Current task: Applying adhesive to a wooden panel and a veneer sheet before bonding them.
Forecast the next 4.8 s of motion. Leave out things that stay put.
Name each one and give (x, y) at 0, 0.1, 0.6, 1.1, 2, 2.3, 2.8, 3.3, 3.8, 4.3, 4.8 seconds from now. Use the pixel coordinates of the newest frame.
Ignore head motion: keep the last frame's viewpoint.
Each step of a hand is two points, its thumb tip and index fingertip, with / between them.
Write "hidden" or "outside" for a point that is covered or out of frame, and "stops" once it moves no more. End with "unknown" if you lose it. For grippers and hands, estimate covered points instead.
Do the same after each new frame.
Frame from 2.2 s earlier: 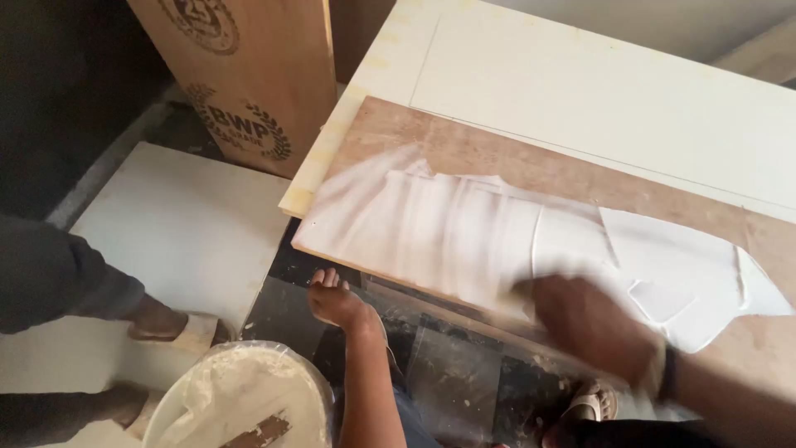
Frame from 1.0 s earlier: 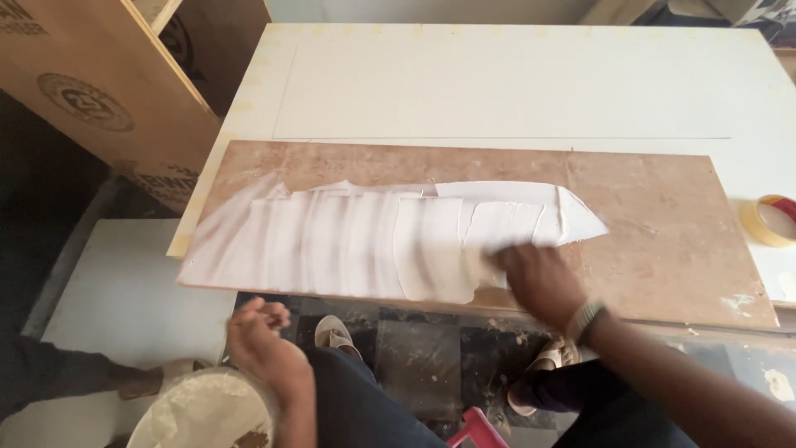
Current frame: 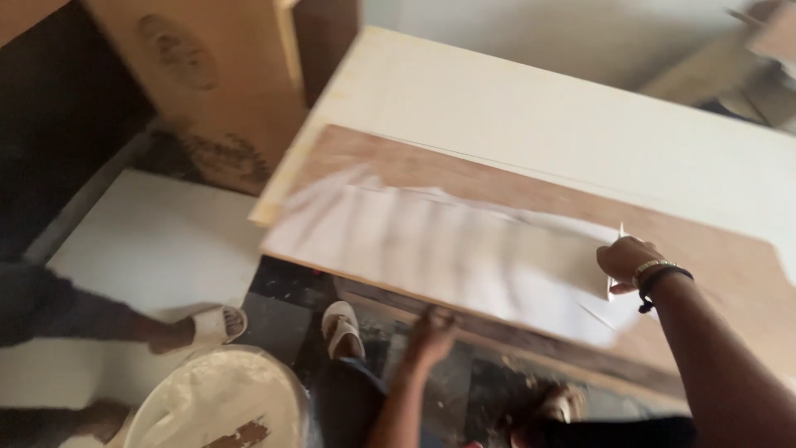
small flat rectangular glue spreader: (616, 261) (578, 240) (325, 159) (444, 215) (433, 192) (424, 183) (387, 178) (373, 207) (359, 150) (410, 121) (448, 117)
left hand: (460, 314)/(445, 313) (470, 325)/(447, 319) (490, 313)/(468, 308) (494, 338)/(475, 329) (397, 315)/(397, 315) (252, 257)/(264, 242) (232, 269)/(257, 238) (233, 262)/(259, 235) (227, 263)/(258, 232) (224, 263)/(256, 233) (219, 271)/(252, 237)
right hand: (605, 246)/(612, 264) (563, 222)/(571, 248) (327, 174)/(337, 176) (444, 217)/(462, 227) (452, 166)/(441, 173) (426, 175)/(433, 168) (394, 170)/(408, 164) (382, 194)/(378, 187) (383, 149)/(375, 136) (422, 120)/(431, 116) (457, 118)/(473, 121)

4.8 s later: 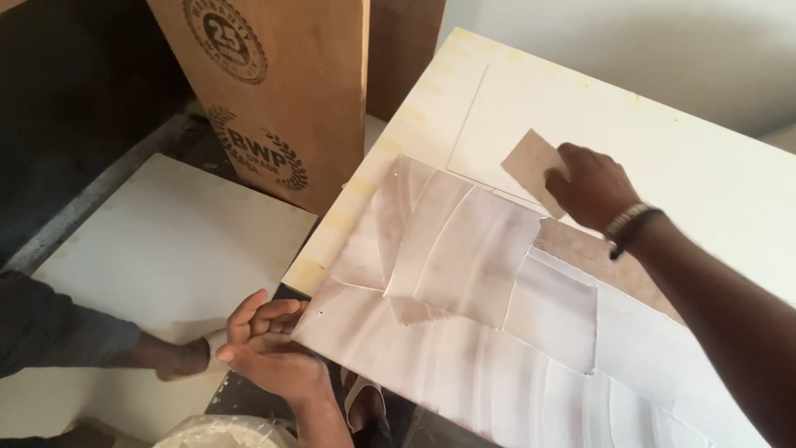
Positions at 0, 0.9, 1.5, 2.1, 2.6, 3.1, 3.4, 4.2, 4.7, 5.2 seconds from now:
small flat rectangular glue spreader: (536, 168) (540, 262) (594, 264) (735, 255) (767, 279) (768, 287) (749, 292) outside outside (699, 364)
right hand: (550, 174)/(567, 179) (572, 277)/(575, 262) (629, 290)/(627, 285) (744, 284)/(748, 284) (782, 300)/(785, 300) (780, 315)/(782, 315) (762, 329)/(757, 332) outside outside (718, 392)/(718, 399)

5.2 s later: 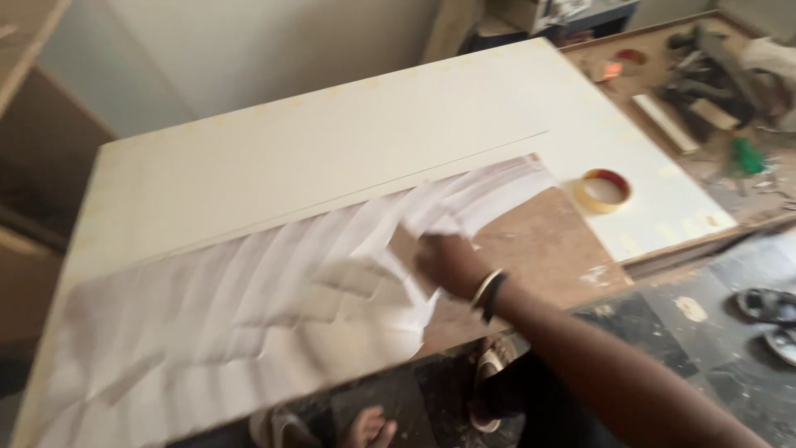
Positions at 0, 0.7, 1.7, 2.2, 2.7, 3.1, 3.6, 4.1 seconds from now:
small flat rectangular glue spreader: (409, 249) (557, 234) (539, 212) (414, 354) (443, 327) (485, 223) (510, 217) (525, 204)
left hand: (388, 417)/(376, 412) (397, 419)/(383, 408) (378, 429)/(361, 419) (383, 428)/(363, 416) (391, 421)/(380, 391) (354, 404)/(365, 376) (389, 410)/(386, 376) (401, 425)/(391, 393)
right hand: (426, 259)/(434, 261) (565, 239)/(574, 210) (546, 217)/(551, 212) (432, 350)/(429, 343) (464, 324)/(439, 318) (496, 227)/(485, 224) (512, 216)/(504, 216) (534, 201)/(519, 202)

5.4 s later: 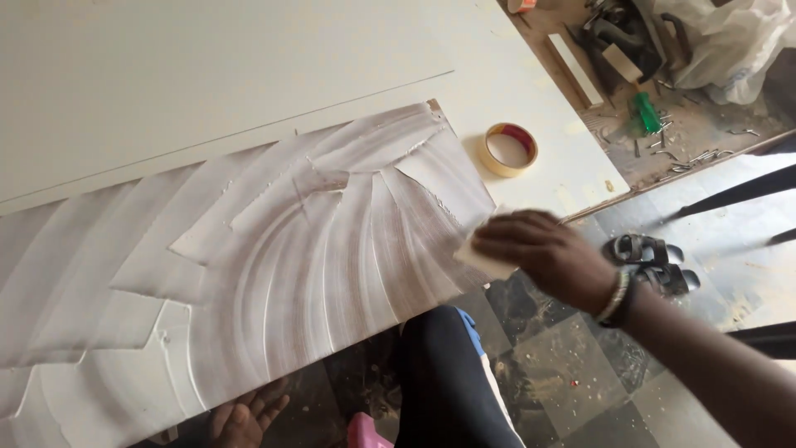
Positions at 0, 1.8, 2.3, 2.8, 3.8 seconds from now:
small flat rectangular glue spreader: (488, 253) (424, 100) (440, 79) (453, 177) (479, 184)
right hand: (510, 250)/(478, 245) (443, 109)/(423, 113) (471, 79)/(439, 81) (476, 169)/(460, 167) (504, 199)/(505, 207)

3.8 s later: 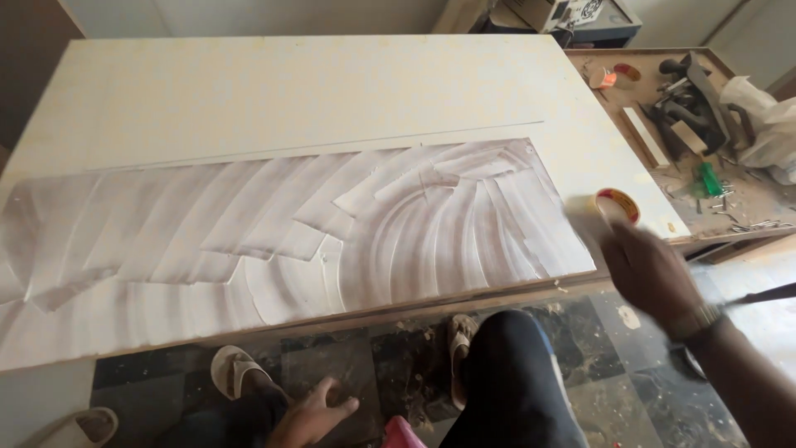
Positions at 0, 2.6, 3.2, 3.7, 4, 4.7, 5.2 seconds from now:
small flat rectangular glue spreader: (587, 224) outside (173, 241) (269, 232) (332, 268) (382, 335) (469, 252)
left hand: (357, 401)/(331, 383) (353, 386)/(343, 367) (357, 390)/(335, 373) (348, 397)/(323, 382) (341, 399)/(315, 387) (333, 404)/(308, 391) (330, 403)/(306, 396)
right hand: (610, 238)/(606, 247) (25, 400)/(16, 381) (196, 259)/(170, 257) (288, 245)/(272, 237) (356, 262)/(335, 258) (427, 300)/(409, 289) (490, 255)/(471, 244)

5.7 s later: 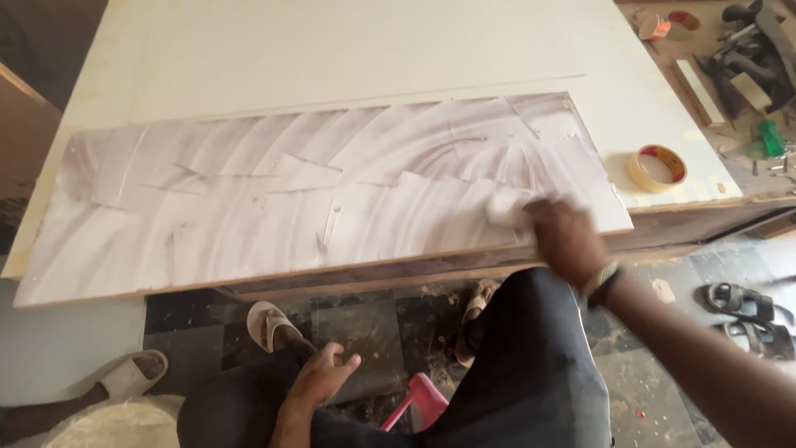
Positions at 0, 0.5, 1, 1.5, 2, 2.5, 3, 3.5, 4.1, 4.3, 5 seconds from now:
small flat rectangular glue spreader: (509, 209) (534, 248) (557, 215) (594, 204) (606, 238) (586, 195) (623, 195) (380, 190) (430, 152) (229, 254) (450, 172)
left hand: (357, 356)/(337, 349) (357, 356)/(337, 351) (355, 361)/(334, 358) (355, 358)/(335, 354) (364, 356)/(345, 352) (368, 353)/(347, 343) (370, 351)/(345, 336) (364, 339)/(345, 332) (364, 337)/(351, 332) (364, 334)/(351, 330) (369, 337)/(360, 332)
right hand: (539, 222)/(524, 220) (562, 245)/(539, 241) (584, 231)/(563, 220) (623, 214)/(598, 197) (641, 257)/(615, 231) (617, 206)/(594, 188) (641, 217)/(639, 223) (387, 198)/(399, 194) (431, 161)/(439, 165) (262, 281)/(261, 248) (446, 157)/(453, 156)

